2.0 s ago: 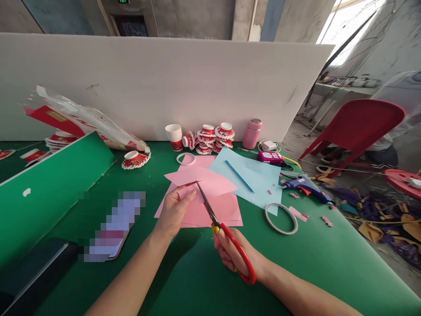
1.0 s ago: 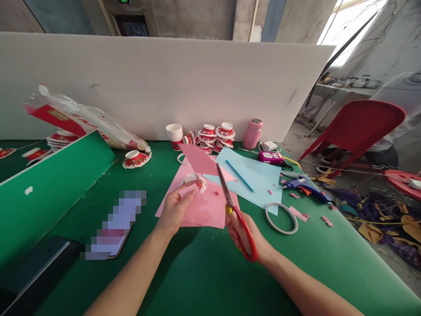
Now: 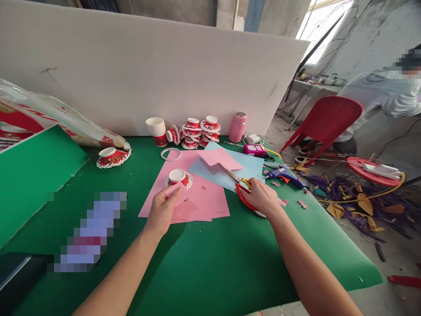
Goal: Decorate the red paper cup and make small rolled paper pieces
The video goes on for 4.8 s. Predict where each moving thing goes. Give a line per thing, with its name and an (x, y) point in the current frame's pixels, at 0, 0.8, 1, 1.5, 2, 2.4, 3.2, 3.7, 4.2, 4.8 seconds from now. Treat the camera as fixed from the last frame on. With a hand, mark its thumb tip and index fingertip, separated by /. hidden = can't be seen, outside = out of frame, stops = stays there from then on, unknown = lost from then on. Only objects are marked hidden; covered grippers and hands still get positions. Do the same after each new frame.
small pink paper strip: (174, 189) (173, 189) (174, 191) (188, 199) (198, 201) (197, 199) (199, 202) (201, 198) (201, 195) (198, 198)
left hand: (183, 187)/(185, 179) (182, 185)/(183, 185) (183, 185)/(184, 186) (194, 193)/(196, 204) (196, 198)/(193, 205) (198, 198)/(198, 197) (194, 199)/(195, 197) (198, 199)/(197, 188) (201, 202)/(199, 194) (198, 198)/(197, 199)
right hand: (237, 186)/(248, 189) (238, 192)/(247, 190) (240, 184)/(246, 186) (192, 196)/(195, 202) (200, 192)/(203, 198) (200, 195)/(204, 197) (204, 195)/(203, 201) (210, 190)/(202, 189) (202, 194)/(201, 197) (201, 197)/(202, 193)

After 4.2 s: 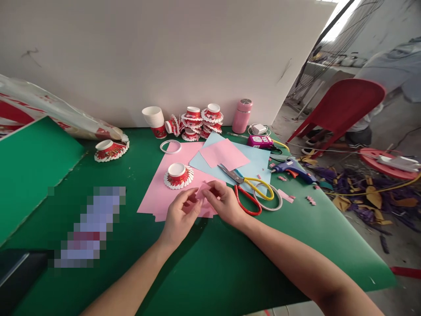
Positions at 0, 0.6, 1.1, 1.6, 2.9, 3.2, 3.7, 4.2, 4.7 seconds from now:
small pink paper strip: (202, 191) (199, 195) (200, 198) stops
left hand: (202, 199)/(199, 190) (198, 195)/(198, 196) (196, 196)/(198, 200) (196, 195)/(196, 202) (198, 197)/(200, 200) (199, 197)/(201, 203) (198, 196)/(199, 203) stops
right hand: (203, 191)/(202, 193) (201, 194)/(202, 189) (202, 195)/(204, 198) stops

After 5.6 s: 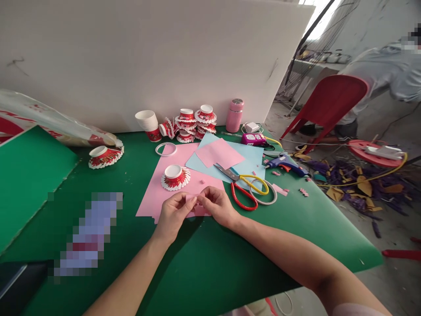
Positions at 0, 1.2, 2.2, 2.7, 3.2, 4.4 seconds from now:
small pink paper strip: (195, 200) (196, 200) (198, 198) (196, 193) (200, 187) (195, 202)
left hand: (196, 197)/(196, 202) (198, 198)/(196, 206) (198, 200)/(195, 208) (195, 195)/(193, 204) (193, 193)/(193, 194) (198, 202)/(198, 213)
right hand: (196, 196)/(201, 202) (196, 196)/(201, 200) (200, 200)/(210, 203) (199, 194)/(206, 196) (203, 187)/(212, 194) (197, 198)/(201, 201)

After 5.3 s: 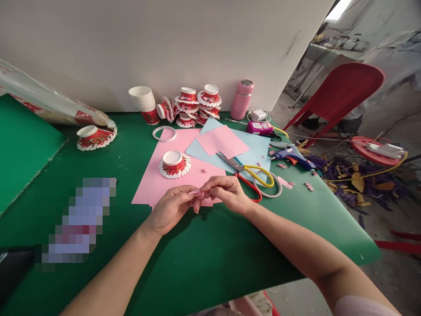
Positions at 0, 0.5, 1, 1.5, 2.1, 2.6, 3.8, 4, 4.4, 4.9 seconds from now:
small pink paper strip: (198, 192) (200, 195) (202, 187) (200, 187) (198, 191) (201, 195) (202, 192) (203, 192) (204, 196) (200, 205)
left hand: (198, 191)/(204, 200) (200, 191)/(203, 203) (201, 186)/(202, 201) (202, 188)/(201, 194) (200, 192)/(200, 195) (203, 197)/(200, 204) (201, 196)/(201, 208) (200, 198)/(198, 213) (202, 197)/(196, 211) (197, 207)/(191, 219)
right hand: (208, 189)/(201, 193) (209, 192)/(201, 199) (204, 179)/(207, 187) (197, 186)/(203, 188) (200, 190)/(201, 193) (198, 192)/(203, 197) (201, 190)/(204, 193) (198, 195)/(204, 198) (208, 183)/(212, 188) (200, 203)/(204, 210)

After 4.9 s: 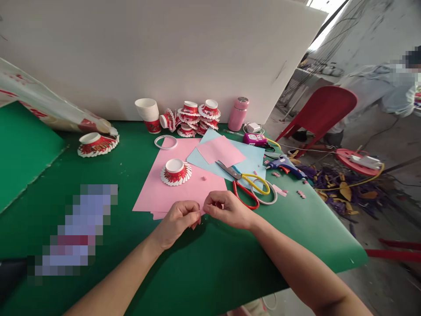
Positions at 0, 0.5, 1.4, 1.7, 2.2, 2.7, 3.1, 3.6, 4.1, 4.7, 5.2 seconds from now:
small pink paper strip: (203, 211) (206, 216) (207, 206) (202, 208) (205, 208) (203, 204) (200, 202) stops
left hand: (200, 213)/(194, 225) (203, 217)/(196, 226) (200, 204)/(196, 214) (201, 204)/(197, 215) (204, 206)/(200, 216) (202, 204)/(197, 214) (202, 202)/(201, 212) (196, 198)/(197, 210) (201, 202)/(200, 212) (203, 206)/(204, 216) (202, 203)/(207, 213)
right hand: (203, 209)/(206, 216) (210, 214)/(211, 218) (220, 201)/(219, 206) (206, 206)/(207, 209) (208, 204)/(210, 209) (200, 204)/(205, 207) (202, 203)/(202, 202) (205, 202)/(198, 203) (202, 201)/(203, 203) (203, 204)/(195, 204) (206, 206)/(193, 205)

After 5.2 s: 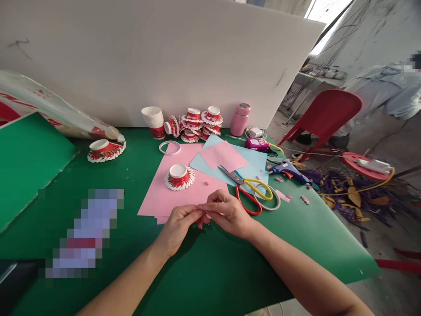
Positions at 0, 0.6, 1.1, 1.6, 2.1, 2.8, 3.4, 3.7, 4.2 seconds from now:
small pink paper strip: (201, 209) (199, 207) (197, 206) (200, 205) (204, 205) (208, 212) (210, 211) (207, 211) (206, 213)
left hand: (205, 208)/(209, 218) (201, 205)/(206, 214) (196, 203)/(206, 208) (200, 202)/(207, 212) (200, 202)/(210, 206) (207, 211)/(205, 226) (206, 211)/(207, 226) (206, 210)/(203, 225) (207, 213)/(201, 227)
right hand: (209, 212)/(196, 210) (211, 209)/(194, 205) (211, 208)/(195, 203) (210, 208)/(196, 204) (209, 204)/(207, 203) (208, 213)/(208, 213) (210, 207)/(207, 212) (208, 205)/(204, 207) (204, 212)/(208, 213)

